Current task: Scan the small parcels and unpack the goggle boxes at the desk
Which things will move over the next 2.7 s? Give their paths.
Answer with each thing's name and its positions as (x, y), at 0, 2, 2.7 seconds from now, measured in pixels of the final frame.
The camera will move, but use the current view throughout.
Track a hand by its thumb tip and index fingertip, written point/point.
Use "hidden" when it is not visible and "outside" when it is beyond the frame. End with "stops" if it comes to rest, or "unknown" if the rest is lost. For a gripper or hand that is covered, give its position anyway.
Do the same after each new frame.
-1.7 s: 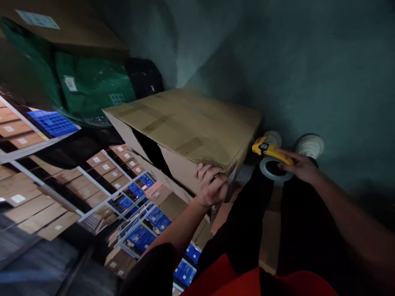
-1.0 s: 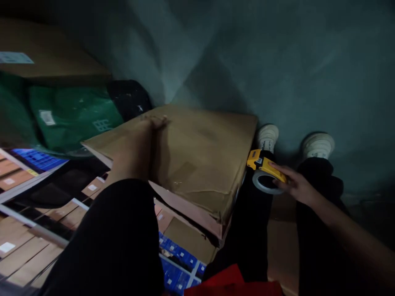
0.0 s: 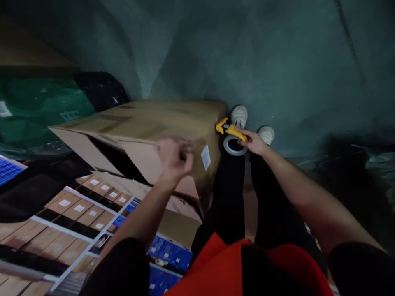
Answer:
large taped cardboard carton: (151, 148) (186, 166) (185, 197)
yellow tape dispenser with tape roll: (233, 137) (218, 166) (213, 168)
left hand: (187, 149)/(188, 146) (178, 149)/(177, 129) (196, 195)/(205, 189)
right hand: (236, 142)/(231, 128) (214, 173)/(221, 164) (209, 173)/(219, 168)

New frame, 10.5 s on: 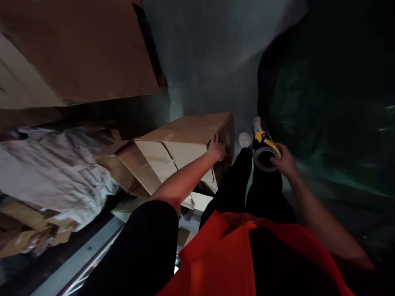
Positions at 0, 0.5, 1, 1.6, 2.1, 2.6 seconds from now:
large taped cardboard carton: (188, 156) (180, 171) stops
yellow tape dispenser with tape roll: (265, 152) (272, 143) (216, 183) outside outside outside
left hand: (224, 155)/(223, 145) (212, 185)/(215, 179) (209, 241)/(213, 245) outside outside outside
right hand: (270, 158)/(273, 144) (279, 151)/(281, 133) (221, 195)/(219, 171) outside outside/(200, 283) outside/(196, 288)

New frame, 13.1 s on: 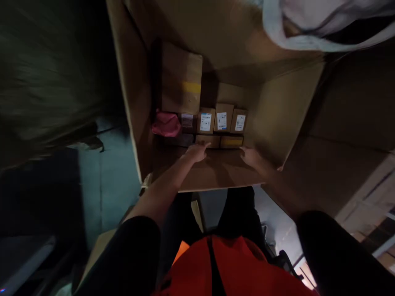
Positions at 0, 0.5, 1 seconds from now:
small plain brown parcel: (208, 141) (206, 142) (207, 133)
small parcel with yellow tape: (231, 142) (231, 140) (237, 134)
left hand: (202, 155)/(209, 146) (212, 145)/(217, 138) (206, 131)/(200, 116)
right hand: (242, 155)/(239, 149) (228, 146)/(225, 135) (241, 136)/(243, 121)

